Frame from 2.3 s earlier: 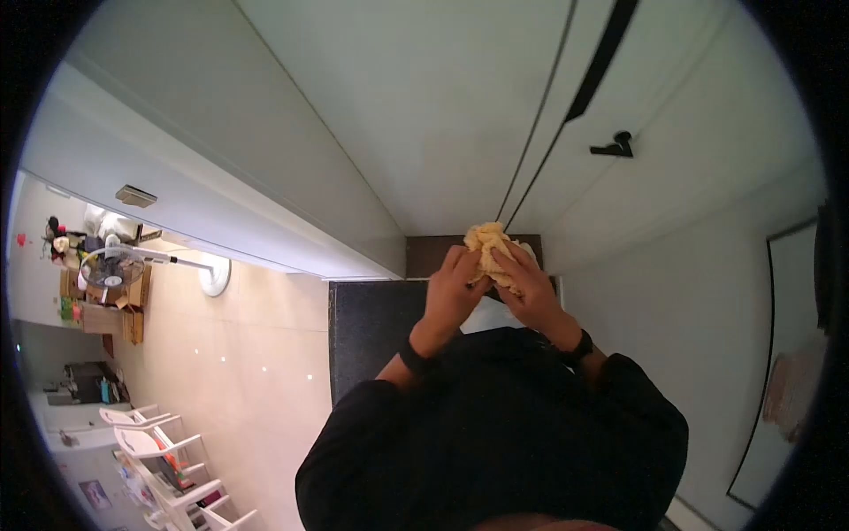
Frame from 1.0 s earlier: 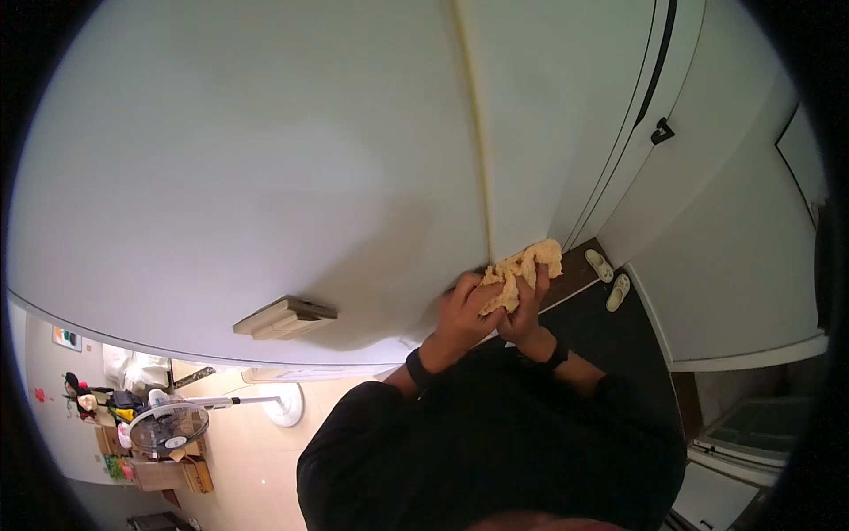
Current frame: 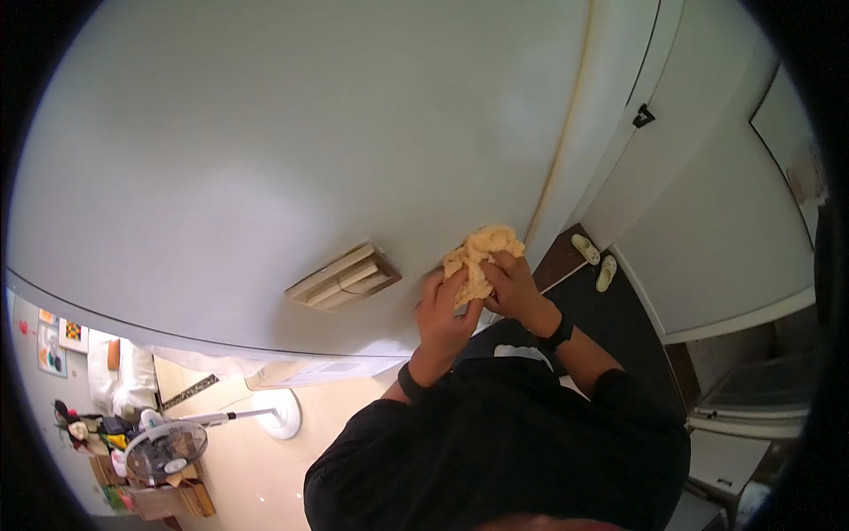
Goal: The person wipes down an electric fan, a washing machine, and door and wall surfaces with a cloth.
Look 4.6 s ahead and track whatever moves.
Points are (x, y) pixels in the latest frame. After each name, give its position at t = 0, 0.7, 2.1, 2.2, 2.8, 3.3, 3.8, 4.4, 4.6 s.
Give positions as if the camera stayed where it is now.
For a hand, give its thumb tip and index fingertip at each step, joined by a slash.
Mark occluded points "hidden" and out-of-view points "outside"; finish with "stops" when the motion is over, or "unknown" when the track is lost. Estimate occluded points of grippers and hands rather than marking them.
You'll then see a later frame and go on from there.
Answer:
yellow cloth: (480, 256) (413, 315) (330, 347) (294, 358) (329, 345) (401, 322) (312, 357) (442, 302) (473, 292)
left hand: (475, 291)/(464, 266) (395, 348)/(393, 327) (331, 375)/(313, 366) (311, 381)/(283, 380) (337, 360)/(318, 358) (381, 352)/(381, 339) (319, 370)/(304, 369) (431, 338)/(428, 312) (468, 333)/(463, 297)
right hand: (474, 290)/(472, 262) (398, 349)/(406, 314) (332, 376)/(320, 352) (303, 383)/(288, 365) (335, 365)/(325, 347) (389, 349)/(396, 326) (318, 377)/(307, 369) (430, 328)/(435, 302) (468, 325)/(470, 297)

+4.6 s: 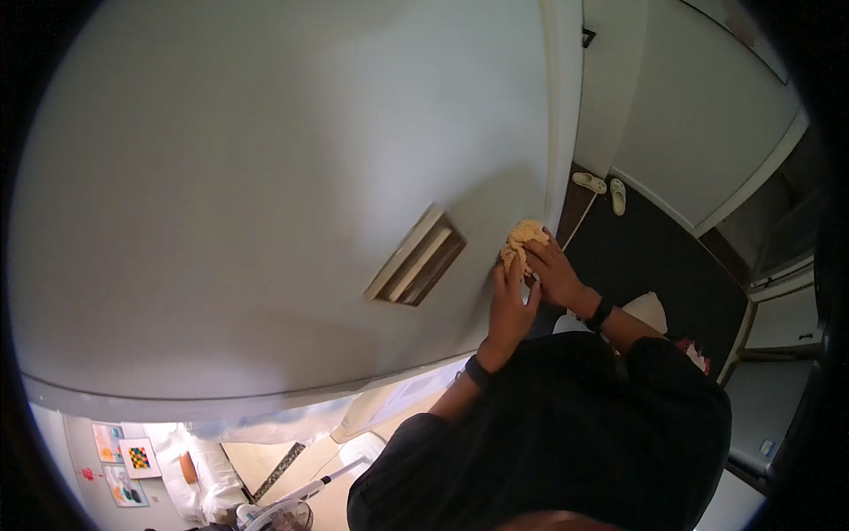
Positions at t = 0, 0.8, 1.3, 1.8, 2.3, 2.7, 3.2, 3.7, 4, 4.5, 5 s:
yellow cloth: (523, 246) (587, 160) (639, 134) (645, 65) (580, 9) outside outside outside outside (573, 6) outside
left hand: (536, 285)/(517, 252) (618, 194)/(598, 170) (645, 137)/(637, 121) (647, 69)/(642, 62) (589, 19)/(577, 9) outside (578, 7)/outside outside (578, 0)/outside (589, 19)/(569, 12) outside
right hand: (529, 280)/(521, 251) (597, 198)/(585, 160) (642, 153)/(636, 125) (650, 75)/(643, 61) (586, 22)/(581, 16) outside (564, 4)/outside outside outside (573, 21)/(565, 6) (561, 4)/outside

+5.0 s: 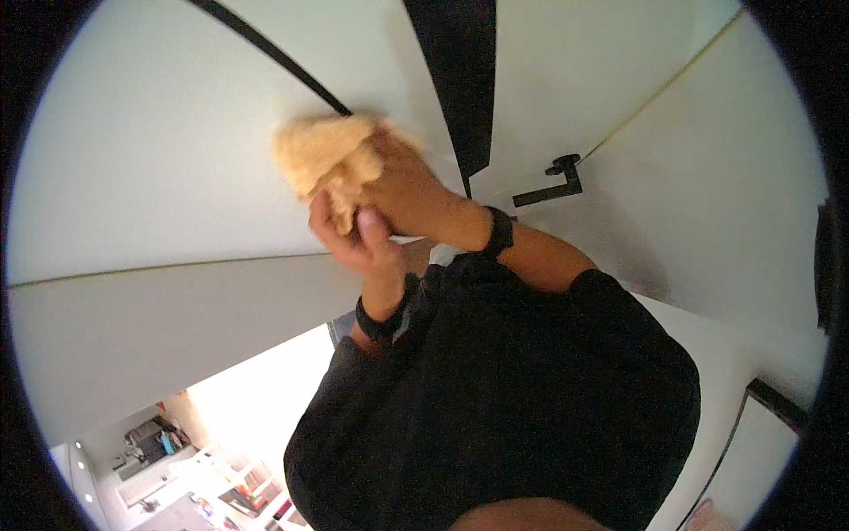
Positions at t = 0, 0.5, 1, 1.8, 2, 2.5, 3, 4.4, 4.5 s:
yellow cloth: (334, 159) (476, 165) (444, 169) (318, 203) (257, 222) (211, 254) (193, 333) (235, 355) (245, 350)
left hand: (362, 209)/(324, 183) (436, 192)/(420, 165) (130, 310)/(103, 250) (216, 267)/(206, 246) (252, 273)/(235, 254) (225, 287)/(213, 278) (219, 373)/(202, 363) (244, 379)/(237, 376) (251, 372)/(246, 368)
right hand: (343, 207)/(324, 169) (450, 188)/(453, 157) (412, 194)/(438, 144) (309, 230)/(299, 196) (265, 250)/(245, 239) (229, 281)/(201, 266) (211, 370)/(182, 349) (242, 379)/(220, 364) (252, 371)/(231, 358)

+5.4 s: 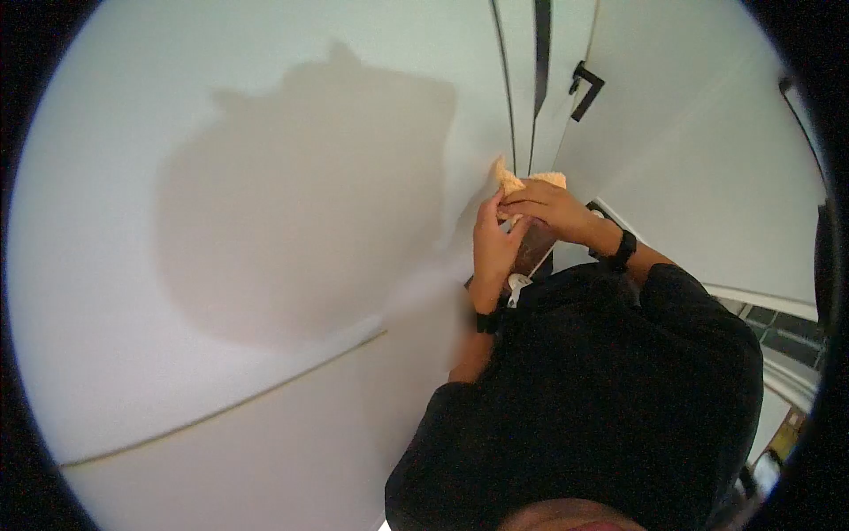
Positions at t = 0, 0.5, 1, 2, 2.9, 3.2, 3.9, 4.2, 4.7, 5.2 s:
yellow cloth: (520, 183) (594, 100) (618, 79) (611, 96) (639, 190) (726, 205) hidden (817, 249) (813, 226) (803, 274)
left hand: (526, 216)/(501, 189) (590, 120)/(577, 93) (607, 95)/(595, 76) (596, 99)/(588, 93) (632, 201)/(631, 193) (719, 225)/(718, 206) unknown
right hand: (529, 222)/(504, 211) (590, 124)/(579, 103) (614, 97)/(600, 76) (608, 114)/(599, 88) (639, 214)/(647, 176) (723, 225)/(736, 194) unknown

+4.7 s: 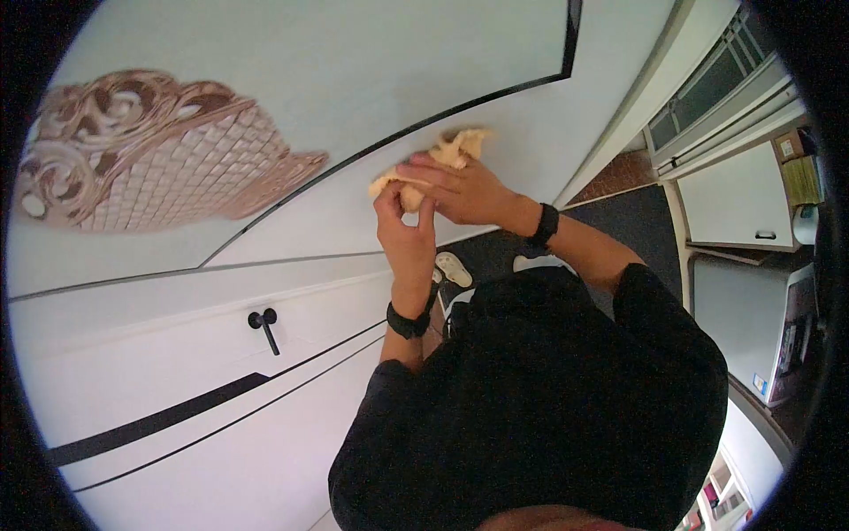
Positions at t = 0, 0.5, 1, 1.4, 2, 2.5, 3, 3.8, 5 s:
yellow cloth: (431, 163) (560, 157) (676, 104) (620, 159) (453, 185) (356, 203) (405, 195) (743, 376) (803, 366)
left hand: (429, 194)/(399, 180) (550, 181)/(540, 161) (674, 151)/(684, 110) (615, 192)/(623, 159) (450, 224)/(436, 200) (346, 230)/(336, 215) (389, 219)/(392, 197) (730, 337)/(732, 329) (797, 364)/(803, 356)
right hand: (430, 198)/(400, 176) (546, 186)/(544, 156) (638, 111)/(689, 93) (600, 181)/(634, 151) (457, 217)/(439, 183) (363, 235)/(332, 216) (405, 224)/(376, 198) (728, 383)/(756, 365) unknown

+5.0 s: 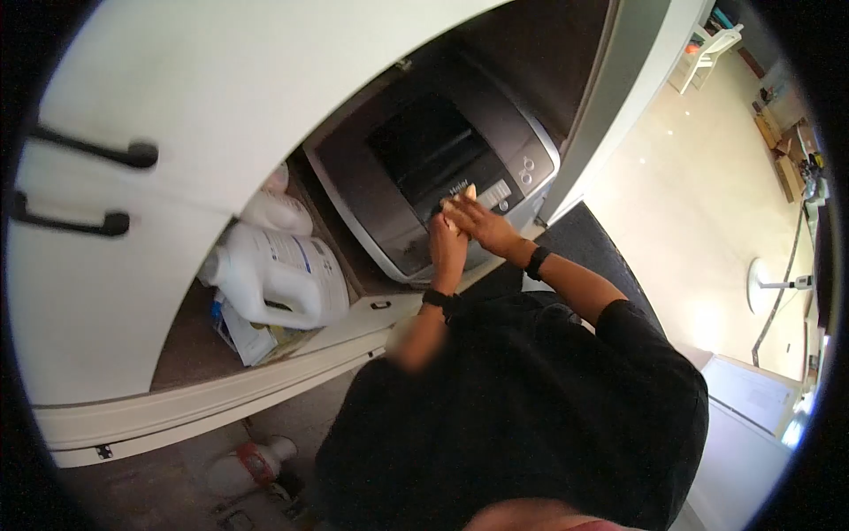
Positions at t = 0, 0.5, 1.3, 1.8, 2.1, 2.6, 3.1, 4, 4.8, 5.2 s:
yellow cloth: (459, 206) (481, 145) (494, 112) hidden hidden hidden hidden (381, 210) (460, 193) (410, 224)
left hand: (465, 225)/(447, 213) (483, 150)/(470, 139) (505, 123)/(492, 105) (504, 82)/(495, 79) (477, 88)/(467, 84) (444, 139)/(431, 134) (490, 94)/(478, 86) (383, 213)/(370, 209) (456, 188)/(448, 181) (427, 234)/(407, 221)
right hand: (470, 229)/(446, 209) (489, 156)/(473, 132) (520, 124)/(502, 104) (515, 97)/(508, 91) (501, 105)/(494, 97) (446, 138)/(438, 125) (488, 117)/(485, 114) (392, 214)/(375, 204) (465, 199)/(453, 183) (431, 236)/(407, 222)

